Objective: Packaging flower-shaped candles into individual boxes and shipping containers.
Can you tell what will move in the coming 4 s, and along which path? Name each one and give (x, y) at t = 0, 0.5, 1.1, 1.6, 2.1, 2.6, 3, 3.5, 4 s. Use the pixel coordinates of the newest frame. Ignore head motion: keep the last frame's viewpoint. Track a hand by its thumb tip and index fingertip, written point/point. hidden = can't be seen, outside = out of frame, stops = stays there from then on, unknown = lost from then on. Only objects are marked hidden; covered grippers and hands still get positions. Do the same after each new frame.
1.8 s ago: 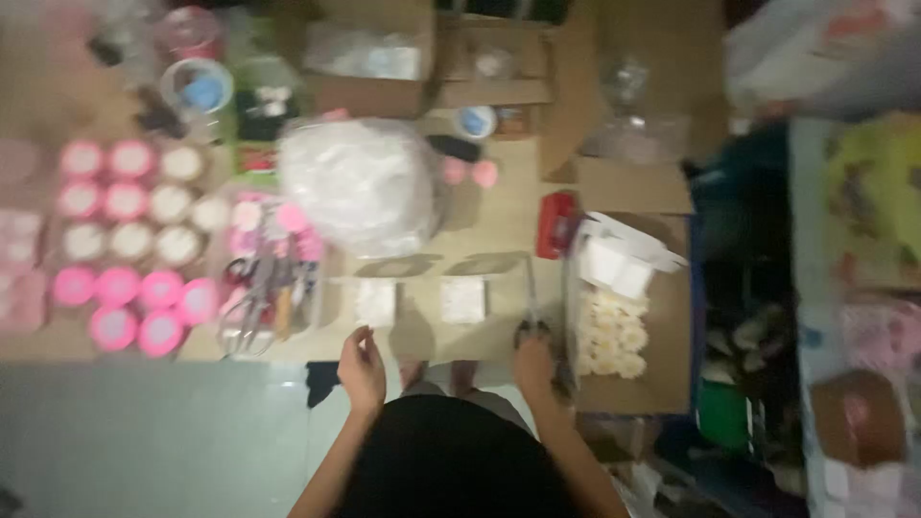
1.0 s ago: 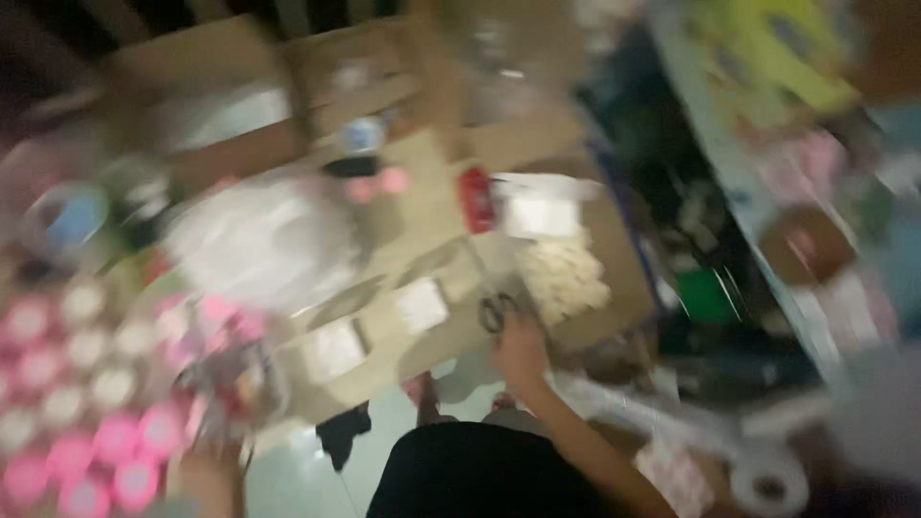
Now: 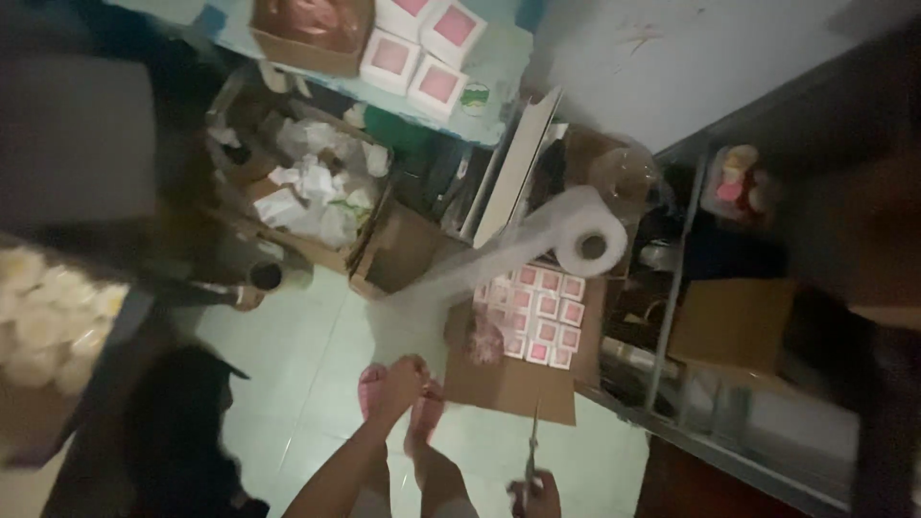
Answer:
large silver scissors: (531, 463) (530, 416) (530, 349) (501, 303) (507, 303) (499, 308) (498, 331) (493, 335) (557, 298)
roll of bubble wrap: (587, 237) (611, 223) (607, 224) (590, 243) (602, 251) (592, 250) (580, 262) (580, 262) (576, 248)
left hand: (430, 372)/(426, 367) (454, 287)/(448, 283) (476, 326)/(471, 319) (381, 307)/(343, 303) (407, 287)/(395, 283) (410, 355)/(403, 346) (385, 360)/(378, 368) (373, 358)/(366, 375) (416, 419)/(412, 421)

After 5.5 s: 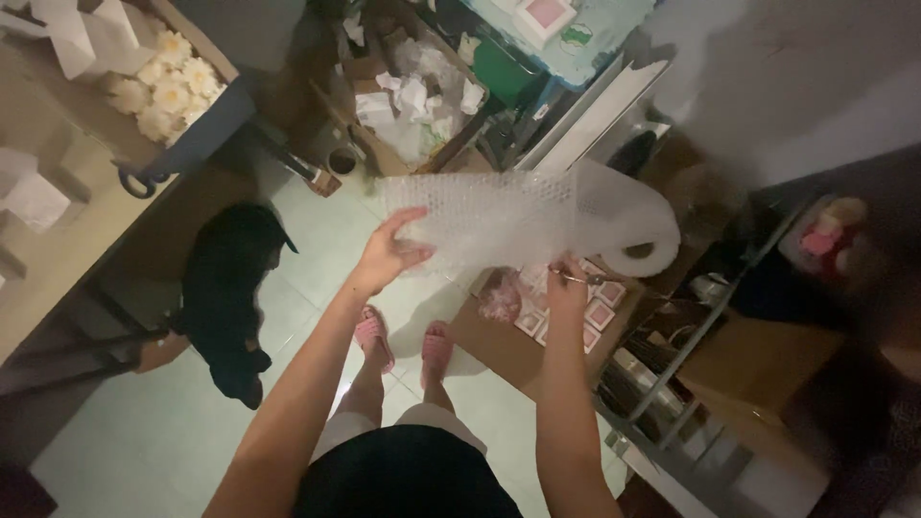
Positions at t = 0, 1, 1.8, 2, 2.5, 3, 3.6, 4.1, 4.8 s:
large silver scissors: (574, 276) (448, 318) (468, 328) (478, 315) (477, 301) (471, 317) (467, 308) (464, 299) (454, 287)
roll of bubble wrap: (632, 233) (618, 223) (617, 216) (621, 216) (626, 222) (629, 226) (617, 219) stops
left hand: (424, 255)/(426, 215) (413, 258)/(415, 209) (397, 257)/(401, 211) (394, 258)/(401, 213) (395, 257)/(396, 220) (425, 258)/(394, 223) (408, 274)/(382, 227) (407, 277)/(378, 225) (406, 289)/(381, 235)
right hand: (569, 257)/(570, 261) (444, 318)/(438, 343) (473, 336)/(455, 359) (488, 322)/(470, 339) (481, 315)/(477, 328) (466, 325)/(474, 346) (473, 314)/(472, 345) (471, 312)/(453, 341) (467, 291)/(449, 328)

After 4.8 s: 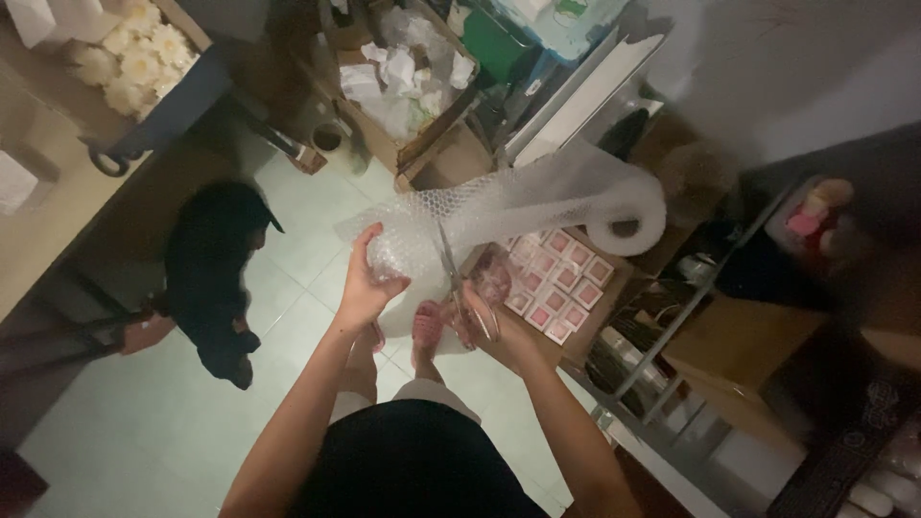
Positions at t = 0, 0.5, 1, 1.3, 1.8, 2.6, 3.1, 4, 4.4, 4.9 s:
large silver scissors: (456, 279) (452, 261) (466, 242) (452, 211) (112, 108) outside outside outside outside outside
roll of bubble wrap: (622, 211) (620, 211) (607, 264) (607, 264) (607, 264) hidden hidden hidden hidden hidden
bubble wrap piece: hidden hidden (410, 263) (379, 268) (136, 258) outside outside outside outside outside
left hand: (406, 281)/(380, 226) (412, 284)/(383, 231) (408, 308)/(386, 248) (388, 325)/(338, 259) (25, 243)/(106, 209) outside outside outside outside outside
right hand: (469, 284)/(451, 320) (466, 267)/(444, 293) (469, 242)/(464, 274) (413, 266)/(429, 241) (187, 251)/(191, 191) outside outside outside outside outside

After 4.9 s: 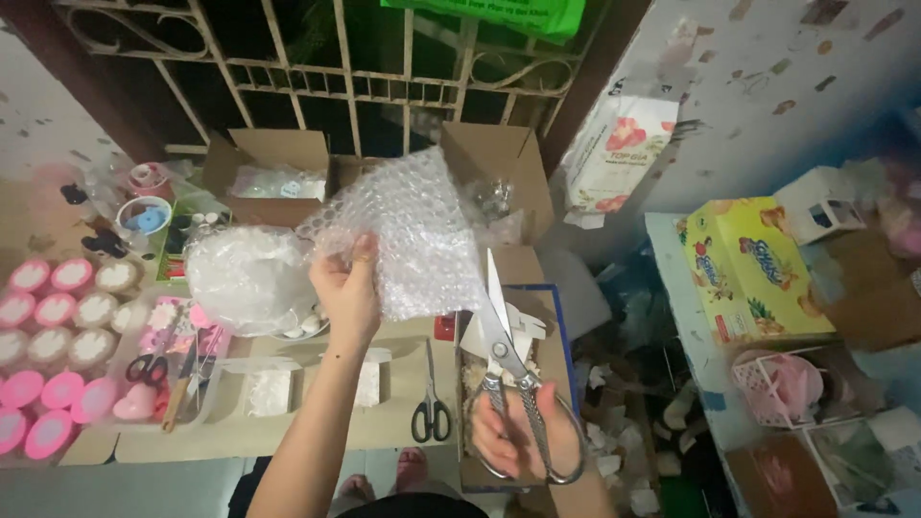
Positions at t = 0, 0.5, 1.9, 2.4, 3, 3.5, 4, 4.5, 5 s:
large silver scissors: (505, 353) (477, 336) (459, 346) (461, 341) (479, 346) (487, 341) (588, 327) (613, 347) (610, 391)
bubble wrap piece: (406, 240) (391, 245) (387, 254) (402, 276) (418, 303) (421, 310) (436, 362) (458, 332) (469, 309)
left hand: (369, 239)/(369, 238) (352, 241)/(353, 241) (346, 250)/(347, 241) (350, 266)/(349, 271) (363, 285)/(360, 284) (373, 303)/(373, 291) (393, 320)/(391, 305) (387, 317)/(400, 234) (410, 309)/(448, 283)
right hand: (557, 380)/(505, 430) (528, 371)/(479, 414) (508, 384)/(454, 423) (514, 379)/(446, 413) (526, 379)/(456, 415) (544, 390)/(468, 419) (512, 386)/(530, 372) (508, 372)/(537, 363) (549, 412)/(555, 418)

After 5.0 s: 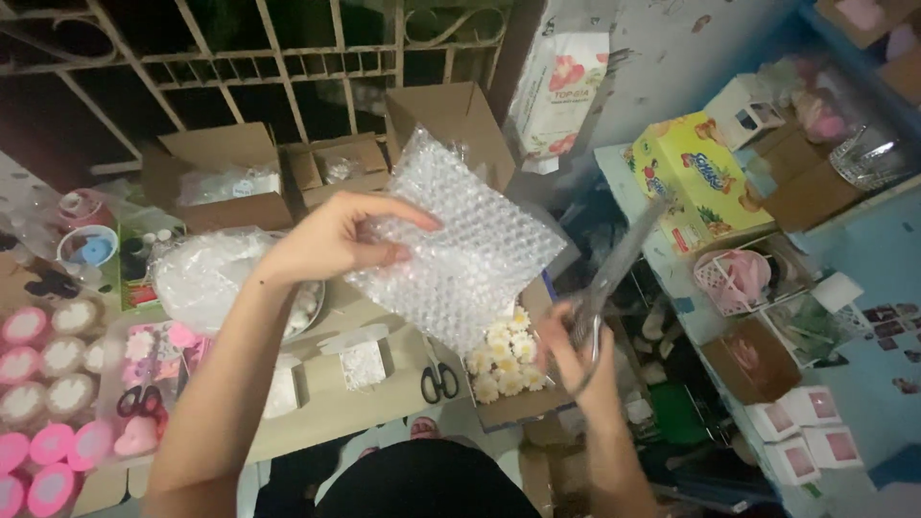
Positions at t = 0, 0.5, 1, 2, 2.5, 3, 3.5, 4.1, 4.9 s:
large silver scissors: (596, 299) (542, 377) (538, 376) (529, 375) (528, 377) (528, 381) (524, 380) (525, 387) (594, 407)
bubble wrap piece: (458, 248) (470, 261) (472, 270) (487, 300) (488, 301) (475, 309) (482, 328) (484, 363) (519, 359)
bubble wrap piece: hidden hidden hidden hidden hidden hidden hidden (560, 305) (537, 349)
left hand: (402, 259)/(433, 227) (418, 266)/(459, 241) (422, 271)/(465, 249) (438, 295)/(481, 275) (448, 303)/(484, 280) (452, 304)/(489, 286) (465, 326)/(502, 303) (482, 347)/(519, 326) (510, 356)/(512, 343)
right hand: (546, 331)/(552, 335) (539, 408)/(542, 371) (530, 405)/(539, 394) (523, 408)/(535, 405) (526, 413)/(531, 394) (527, 415)/(532, 405) (521, 414)/(532, 409) (531, 414)/(513, 403) (584, 440)/(573, 441)

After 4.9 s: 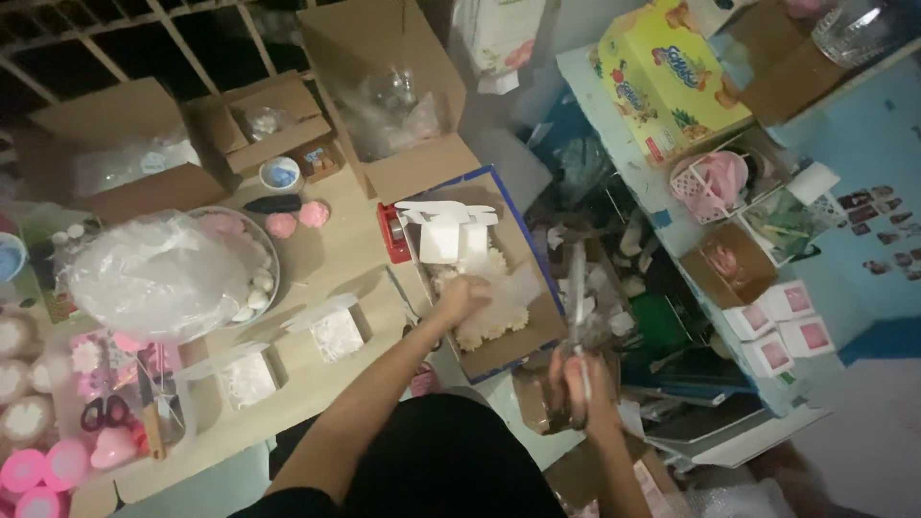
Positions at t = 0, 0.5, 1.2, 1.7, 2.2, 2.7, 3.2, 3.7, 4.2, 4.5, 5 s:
large silver scissors: (577, 331) (396, 338) (406, 306) (406, 319) stops
bubble wrap piece: (498, 298) (477, 301) (477, 301) (477, 301) (479, 302) (487, 299) (420, 283) (320, 293) (273, 258) (300, 259) (321, 254)
bubble wrap piece: (514, 291) (455, 293) stops
pink flower candle: (314, 214) (314, 214) (314, 214) (314, 214) (314, 214) (314, 214) (314, 214) (306, 214) (314, 201) (286, 269) (309, 292)
left hand: (488, 298)/(488, 284) (295, 344)/(279, 321) (279, 414)/(254, 402) (300, 390)/(291, 380) (345, 358)/(338, 344) (486, 314)/(491, 289) (412, 301)/(420, 288) (315, 330)/(315, 324) (278, 291)/(256, 253) (281, 305)/(288, 250) (293, 320)/(304, 264)
right hand: (569, 365)/(559, 367) (391, 352)/(404, 367) (398, 322)/(408, 327) (494, 300)/(510, 274) (510, 294)/(512, 290) (508, 289)/(509, 282) (397, 241)/(391, 233) (306, 232)/(307, 203) (312, 225)/(317, 184) (299, 295)/(288, 241) (310, 319)/(307, 267)

